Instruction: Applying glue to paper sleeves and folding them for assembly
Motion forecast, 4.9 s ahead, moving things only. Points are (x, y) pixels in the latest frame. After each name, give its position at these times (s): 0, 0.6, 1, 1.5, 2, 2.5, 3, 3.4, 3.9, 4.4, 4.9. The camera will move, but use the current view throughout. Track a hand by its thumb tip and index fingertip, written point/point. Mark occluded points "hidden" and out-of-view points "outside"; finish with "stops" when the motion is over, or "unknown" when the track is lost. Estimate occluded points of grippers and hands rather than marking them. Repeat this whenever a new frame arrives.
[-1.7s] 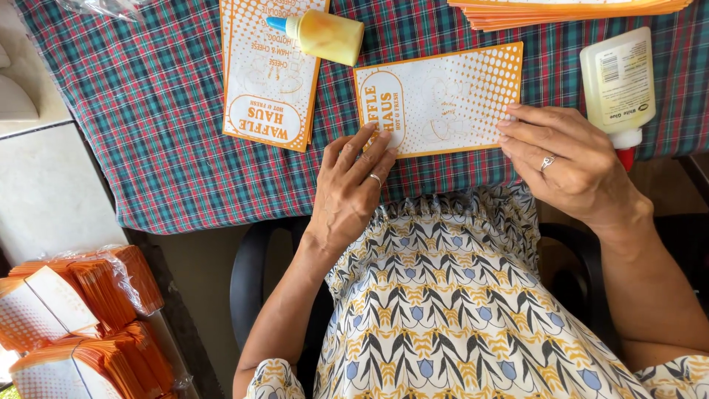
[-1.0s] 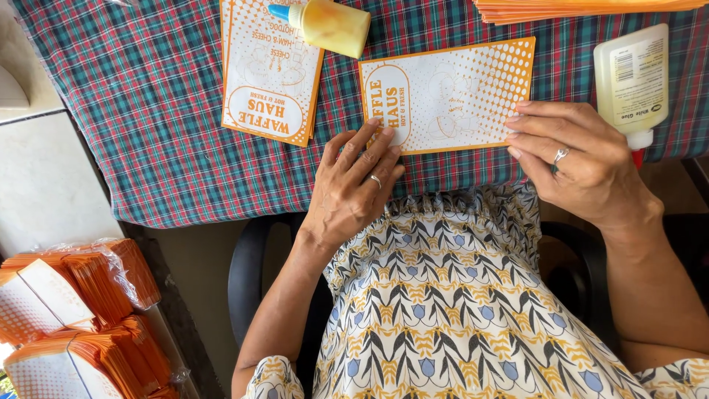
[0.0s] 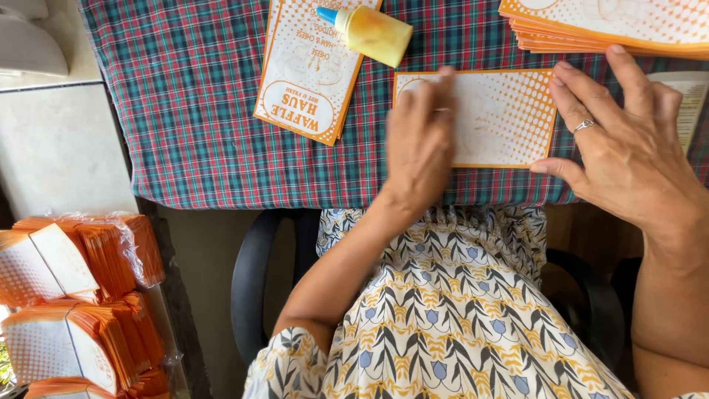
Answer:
small yellow glue bottle with blue cap: (371, 33) (371, 33) (370, 35) (400, 3) (377, 33) stops
orange and white Waffle Haus paper sleeve: (474, 119) (484, 116) (424, 163) (301, 34) (334, 54) stops
orange and white Waffle Haus paper sleeve: (615, 16) (615, 16) (615, 16) (615, 16) outside (614, 13) (474, 115) (478, 112) (494, 114) (489, 113) (509, 116)
left hand: (431, 109)/(445, 71) (511, 202)/(479, 104) (353, 193)/(363, 169) (283, 54)/(238, 14) (326, 59)/(294, 20) (429, 94)/(425, 65) (456, 170)/(457, 145) (454, 158)/(454, 152) (485, 139)/(472, 135) (447, 167)/(480, 133) (428, 144)/(452, 135)
right hand: (535, 175)/(557, 82) (523, 158)/(553, 91) (391, 76)/(399, 21) (397, 39)/(431, 31) (577, 52)/outside (593, 43)/(576, 34) (567, 139)/(557, 118) (584, 146)/(570, 124) (573, 145)/(541, 146) (589, 162)/(545, 125) (461, 204)/(455, 184)

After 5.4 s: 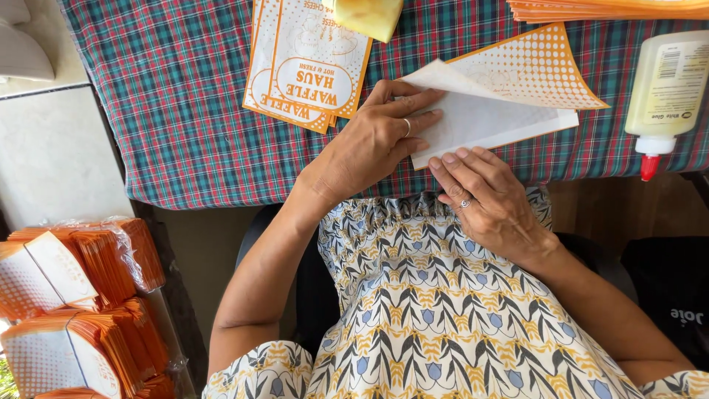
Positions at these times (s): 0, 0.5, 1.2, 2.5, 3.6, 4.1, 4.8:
left hand: (428, 142)/(440, 115) (434, 159)/(444, 111) (431, 161)/(443, 110) (430, 166)/(442, 114) (439, 163)/(427, 127) (426, 154)/(469, 155) (417, 156)/(421, 163)
right hand: (439, 194)/(432, 165) (440, 190)/(431, 166) (442, 190)/(433, 167) (442, 191)/(434, 163) (509, 180)/(502, 147) (575, 165)/(574, 128) (438, 210)/(447, 161)

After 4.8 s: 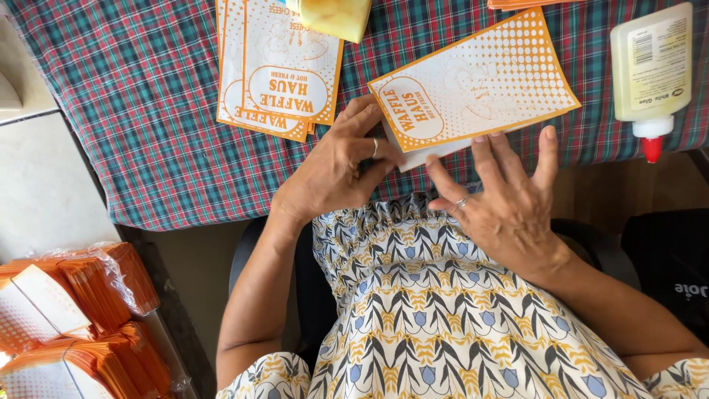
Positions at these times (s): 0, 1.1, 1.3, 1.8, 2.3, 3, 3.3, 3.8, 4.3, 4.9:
large white glue bottle with red nozzle: (651, 69) outside outside (652, 52) (655, 38) (617, 115) (516, 151) (618, 105) (681, 64) (680, 61)
orange and white Waffle Haus paper sleeve: (474, 84) (459, 88) (462, 85) (453, 95) (454, 91) (463, 82) (460, 93) (445, 93) (465, 95) (452, 96)
left hand: (398, 158)/(403, 165) (490, 116)/(494, 63) (514, 123)/(476, 99) (519, 121)/(489, 46) (519, 123)/(488, 40) (500, 106)/(478, 90) (491, 74)/(499, 57) (486, 119)/(485, 132) (451, 226)/(444, 228) (398, 175)/(409, 159)
right hand: (425, 212)/(430, 160) (655, 90)/outside (678, 83)/outside (627, 67)/(682, 50) (635, 54)/(695, 39) (599, 129)/(649, 113) (498, 165)/(534, 137) (637, 116)/(674, 73) (702, 70)/(708, 51) (522, 133)/(522, 129)

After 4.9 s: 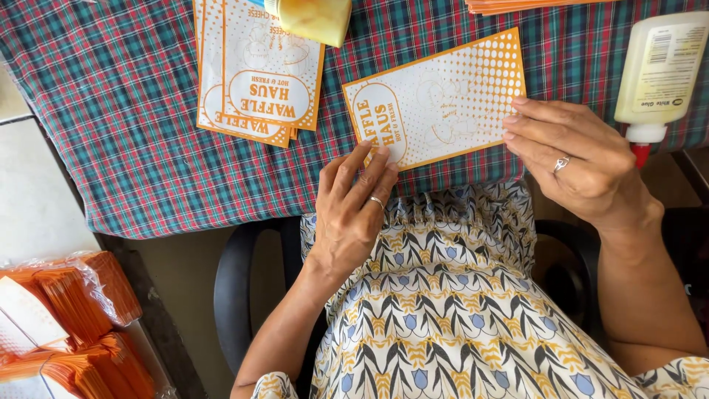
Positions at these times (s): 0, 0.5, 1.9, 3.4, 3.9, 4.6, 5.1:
small yellow glue bottle with blue cap: (310, 16) (310, 16) (310, 16) outside (305, 34) stops
large white glue bottle with red nozzle: (661, 74) (661, 74) (661, 74) (661, 74) (661, 74) (647, 78) (687, 66)
orange and white Waffle Haus paper sleeve: (435, 102) (435, 101) (443, 103) (259, 66) (256, 82) stops
orange and white Waffle Haus paper sleeve: outside outside outside outside outside outside (470, 77)
left hand: (384, 181)/(395, 165) (386, 175)/(390, 162) (458, 91)/(458, 71) (236, 73)/(169, 49) outside (492, 45)/(469, 76) (433, 138)/(425, 138)
right hand: (506, 139)/(506, 135) (508, 135)/(503, 135) (527, 140)/(510, 39) (326, 28)/(355, 3) (533, 25)/outside (640, 112)/(686, 78) (650, 97)/(699, 48)

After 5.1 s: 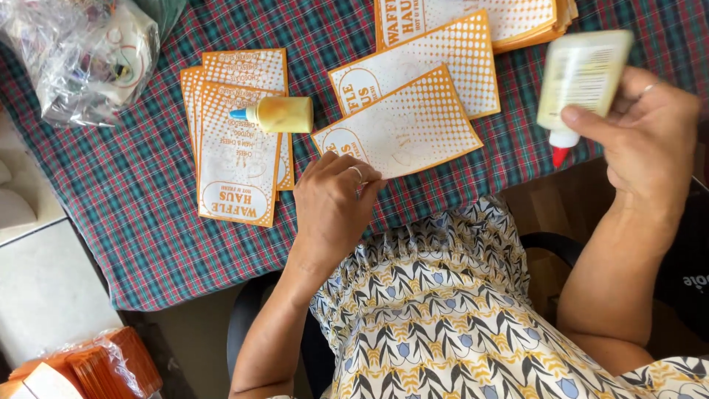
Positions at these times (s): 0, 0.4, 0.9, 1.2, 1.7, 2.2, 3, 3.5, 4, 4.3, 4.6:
large white glue bottle with red nozzle: (582, 85) (623, 88) (596, 91) (516, 94) (495, 75) (526, 129) (435, 187) (519, 127) (573, 98) (546, 108) (546, 108)
orange and white Waffle Haus paper sleeve: (399, 127) (387, 136) (382, 149) (374, 148) (375, 142) (372, 138) (369, 139) (360, 137) (346, 168) (352, 163) (357, 163)
left hand: (384, 178)/(376, 179) (351, 151)/(351, 153) (409, 179)/(410, 143) (416, 168)/(390, 118) (427, 170)/(395, 112) (433, 174)/(394, 113) (389, 151)/(406, 133) (391, 163)/(396, 155) (324, 211)/(315, 209) (346, 225)/(355, 212) (345, 223)/(354, 205)
right hand: (559, 115)/(584, 72) (635, 96)/(661, 52) (581, 106)/(643, 51) (496, 113)/(540, 93) (472, 89)/(514, 58) (504, 150)/(548, 128) (422, 197)/(444, 172) (541, 133)/(553, 91) (590, 86)/(589, 78) (445, 174)/(443, 174) (443, 170)/(436, 172)

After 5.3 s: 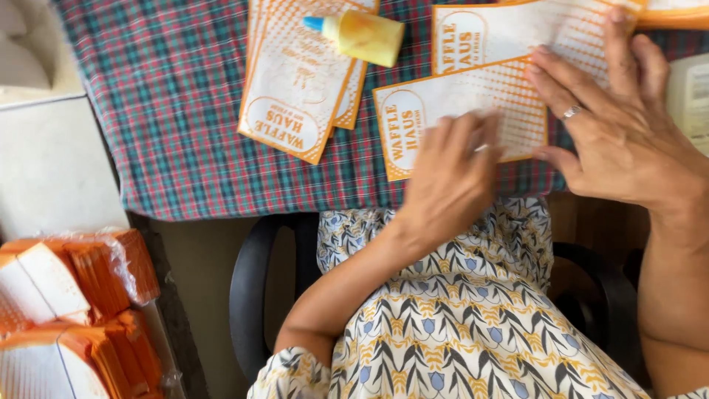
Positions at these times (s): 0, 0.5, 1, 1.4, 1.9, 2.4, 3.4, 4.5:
small yellow glue bottle with blue cap: (363, 37) (363, 37) (358, 38) outside (346, 29) stops
large white glue bottle with red nozzle: (689, 102) (689, 102) (689, 102) (689, 102) (689, 102) outside outside (644, 79)
orange and white Waffle Haus paper sleeve: (461, 116) (460, 120) (443, 184) (300, 67) (292, 67) stops
orange and white Waffle Haus paper sleeve: (532, 35) (532, 35) (532, 35) (532, 35) (543, 38) (542, 69) (500, 94) (462, 98)
left hand: (488, 155)/(495, 135) (375, 129)/(370, 84) (434, 212)/(446, 189) (271, 73)/(243, 45) (346, 56)/(329, 21) (485, 147)/(494, 112) (445, 111)/(444, 102) (501, 125)/(498, 65)
right hand: (543, 163)/(533, 66) (540, 161)/(534, 66) (386, 92)/(386, 31) (396, 6)/outside (460, 59)/(474, 17) outside outside (617, 94)/(677, 84)

